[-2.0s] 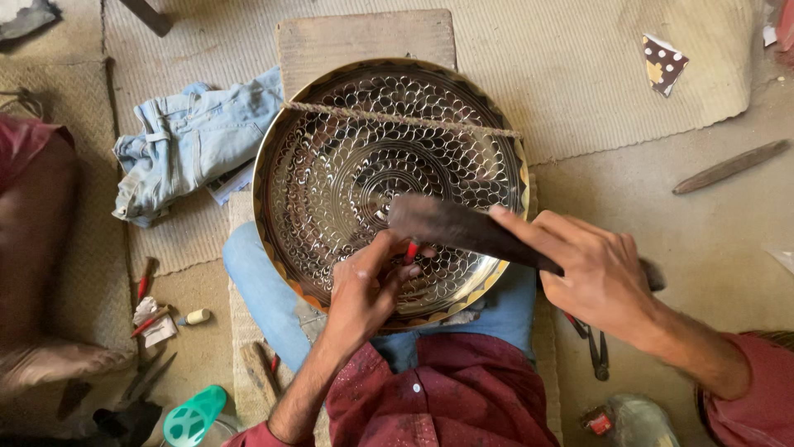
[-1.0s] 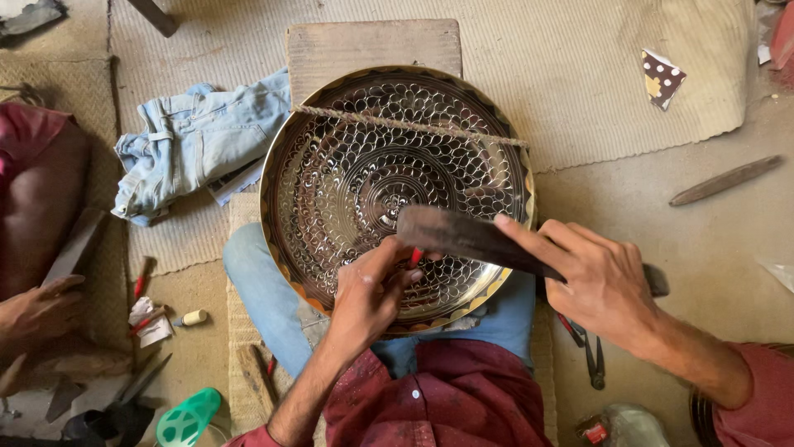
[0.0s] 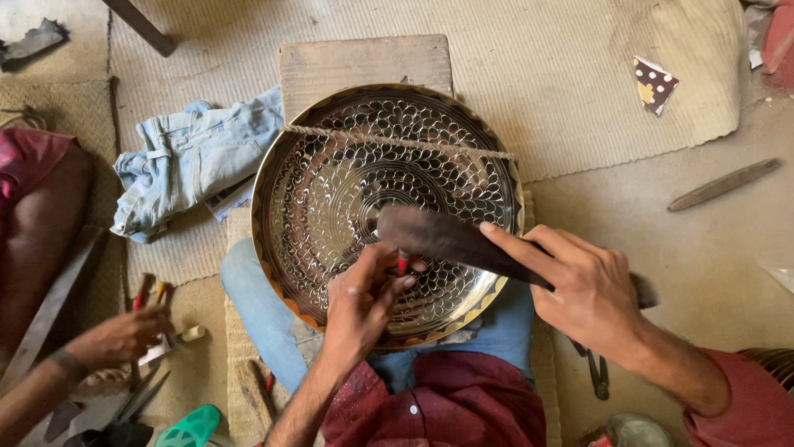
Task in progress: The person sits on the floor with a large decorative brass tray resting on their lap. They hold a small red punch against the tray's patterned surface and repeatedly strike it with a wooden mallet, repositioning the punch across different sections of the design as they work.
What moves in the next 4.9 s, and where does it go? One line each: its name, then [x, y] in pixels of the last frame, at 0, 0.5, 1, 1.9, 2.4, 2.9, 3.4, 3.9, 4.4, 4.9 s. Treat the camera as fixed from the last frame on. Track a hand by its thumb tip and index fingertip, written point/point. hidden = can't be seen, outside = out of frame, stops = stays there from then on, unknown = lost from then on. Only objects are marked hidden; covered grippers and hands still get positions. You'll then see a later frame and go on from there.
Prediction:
dark wooden mallet: [509, 255] [494, 239] [502, 218] [522, 242] [550, 241] [617, 315] [629, 349] [535, 300] [576, 300] [551, 301]
small red punch: [402, 263] [400, 261] [404, 262] [412, 257] [398, 241] [452, 262] [454, 286] stops
left hand: [404, 272]/[409, 248] [404, 274]/[397, 245] [406, 273]/[404, 246] [412, 271]/[412, 242] [405, 252]/[408, 224] [438, 276]/[470, 247] [439, 293]/[484, 278] stops
right hand: [533, 271]/[497, 227] [535, 266]/[491, 204] [532, 253]/[517, 179] [559, 264]/[499, 200] [557, 282]/[578, 219] [546, 346]/[586, 307] [555, 339]/[579, 339] [537, 336]/[563, 298] [549, 321]/[571, 299] [555, 332]/[575, 293]

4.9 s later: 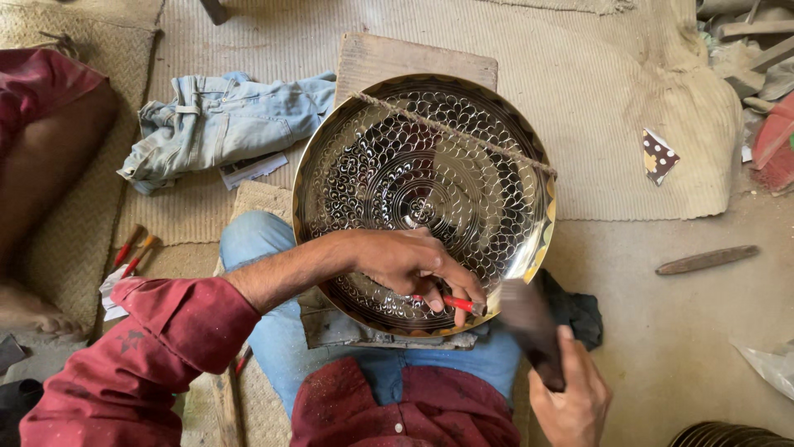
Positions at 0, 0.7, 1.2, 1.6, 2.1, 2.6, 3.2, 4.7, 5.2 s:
dark wooden mallet: [537, 338] [598, 354] [581, 336] [583, 316] [541, 317] [586, 321] [558, 358] [574, 344] [542, 338]
left hand: [437, 307]/[484, 302] [442, 300]/[492, 293] [439, 296]/[484, 285] [440, 294]/[489, 283] [439, 292]/[488, 280] [438, 296]/[487, 288] [435, 328]/[478, 317] [436, 326]/[482, 319] [444, 331]/[485, 319]
right hand: [535, 370]/[563, 332] [535, 366]/[627, 349] [526, 353]/[573, 330] [527, 351]/[580, 302] [551, 350]/[568, 303] [534, 355]/[574, 316] [493, 358]/[519, 352] [531, 380]/[576, 325] [541, 374]/[564, 331]

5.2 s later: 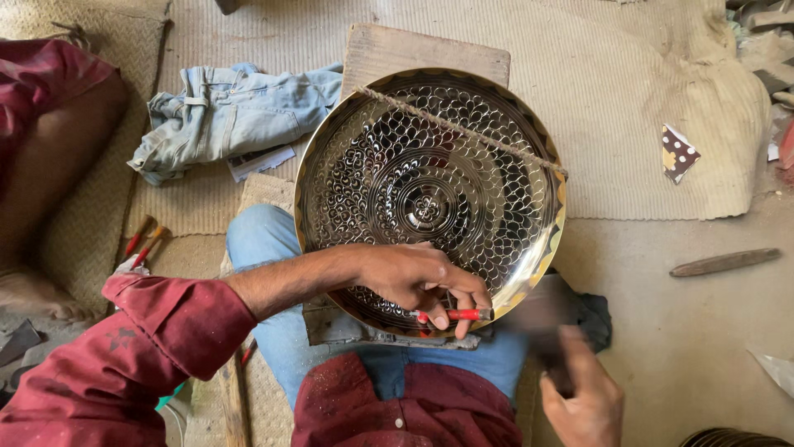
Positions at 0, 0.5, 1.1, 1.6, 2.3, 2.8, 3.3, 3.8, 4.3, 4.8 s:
dark wooden mallet: [548, 338] [554, 340] [602, 360] [605, 313] [667, 346] [530, 283] [558, 279] [584, 271] [552, 275] [601, 278]
small red punch: [460, 315] [460, 316] [445, 177] [447, 224] [454, 242] [457, 240] [457, 242] [460, 241] [462, 242] [464, 230]
left hand: [448, 329]/[490, 319] [444, 328]/[487, 320] [441, 205]/[453, 177] [439, 249]/[467, 205] [444, 255]/[481, 228] [443, 252]/[481, 231] [447, 254]/[485, 230] [444, 250]/[489, 227] [452, 255]/[489, 227] [456, 246]/[487, 215]
right hand: [547, 374]/[571, 332] [544, 377]/[580, 330] [528, 364]/[598, 331] [533, 361]/[590, 329] [560, 325]/[650, 313] [547, 318]/[561, 271] [541, 319]/[581, 262] [552, 310]/[589, 262] [562, 311]/[583, 261] [566, 303]/[644, 266]

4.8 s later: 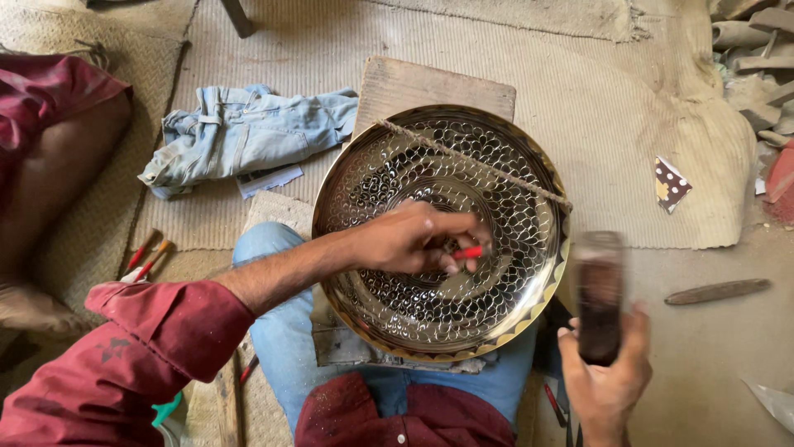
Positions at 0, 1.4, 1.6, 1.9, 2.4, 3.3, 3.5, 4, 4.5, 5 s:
dark wooden mallet: [599, 304] [544, 289] [542, 290] [575, 285] [592, 318] [552, 228] [630, 173] [563, 233] [558, 220] [558, 218]
small red punch: [468, 253] [470, 257] [470, 258] [470, 258] [465, 235] [456, 240] [456, 240] [463, 244] [470, 243] [476, 241]
left hand: [460, 269]/[490, 240] [455, 269]/[492, 243] [456, 270]/[491, 245] [457, 271]/[489, 246] [463, 252]/[480, 222] [461, 255]/[456, 219] [460, 257]/[454, 223] [470, 259]/[460, 239] [470, 258]/[468, 227] [474, 258]/[474, 229]
right hand: [565, 329]/[642, 295] [565, 326]/[573, 269] [564, 326]/[570, 273] [542, 335]/[586, 272] [535, 340]/[579, 316] [572, 259]/[581, 195] [587, 248]/[614, 169] [589, 255]/[578, 178] [590, 251]/[567, 180] [589, 251]/[575, 171]

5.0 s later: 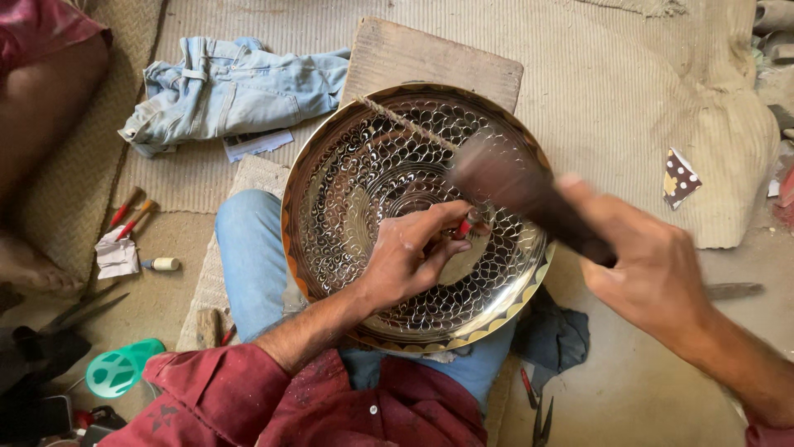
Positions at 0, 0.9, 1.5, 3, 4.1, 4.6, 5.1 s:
dark wooden mallet: [552, 211] [548, 239] [547, 240] [606, 233] [549, 252] [603, 223] [666, 244]
small red punch: [465, 227] [467, 233] [467, 234] [467, 238] [469, 239] [470, 229] [466, 244]
left hand: [462, 244]/[465, 215] [465, 250]/[475, 213] [464, 250]/[476, 217] [463, 257]/[478, 217] [466, 257]/[485, 219] [468, 252]/[483, 212] [459, 263]/[481, 223]
right hand: [581, 248]/[576, 164] [569, 267]/[560, 194] [574, 264]/[593, 192] [566, 270]/[612, 231] [569, 289]/[574, 216] [566, 281]/[609, 206] [561, 287]/[632, 240]

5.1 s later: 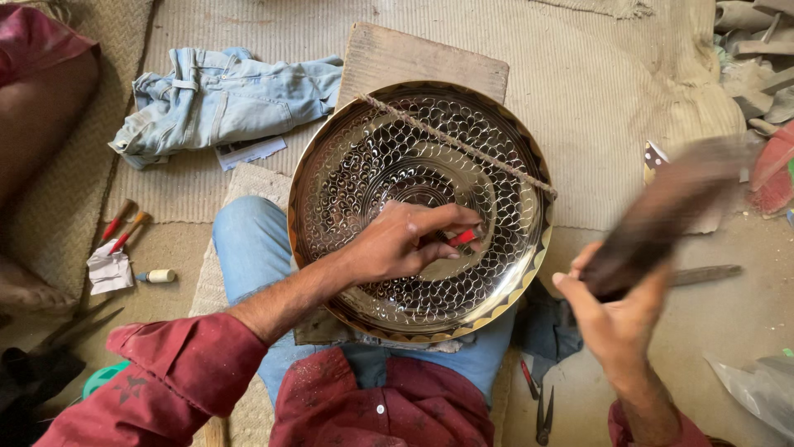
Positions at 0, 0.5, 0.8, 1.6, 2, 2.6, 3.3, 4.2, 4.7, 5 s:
dark wooden mallet: [651, 226] [534, 255] [574, 242] [549, 249] [572, 241] [572, 237] [537, 255] [578, 242] [540, 259] [576, 246]
right hand: [556, 274]/[620, 224] [551, 288]/[575, 227] [550, 290]/[585, 226] [560, 287]/[574, 228] [557, 281]/[602, 229] [538, 295]/[562, 229] [548, 289]/[580, 226] [549, 284]/[602, 233] [541, 294]/[559, 236] [536, 296]/[567, 236]

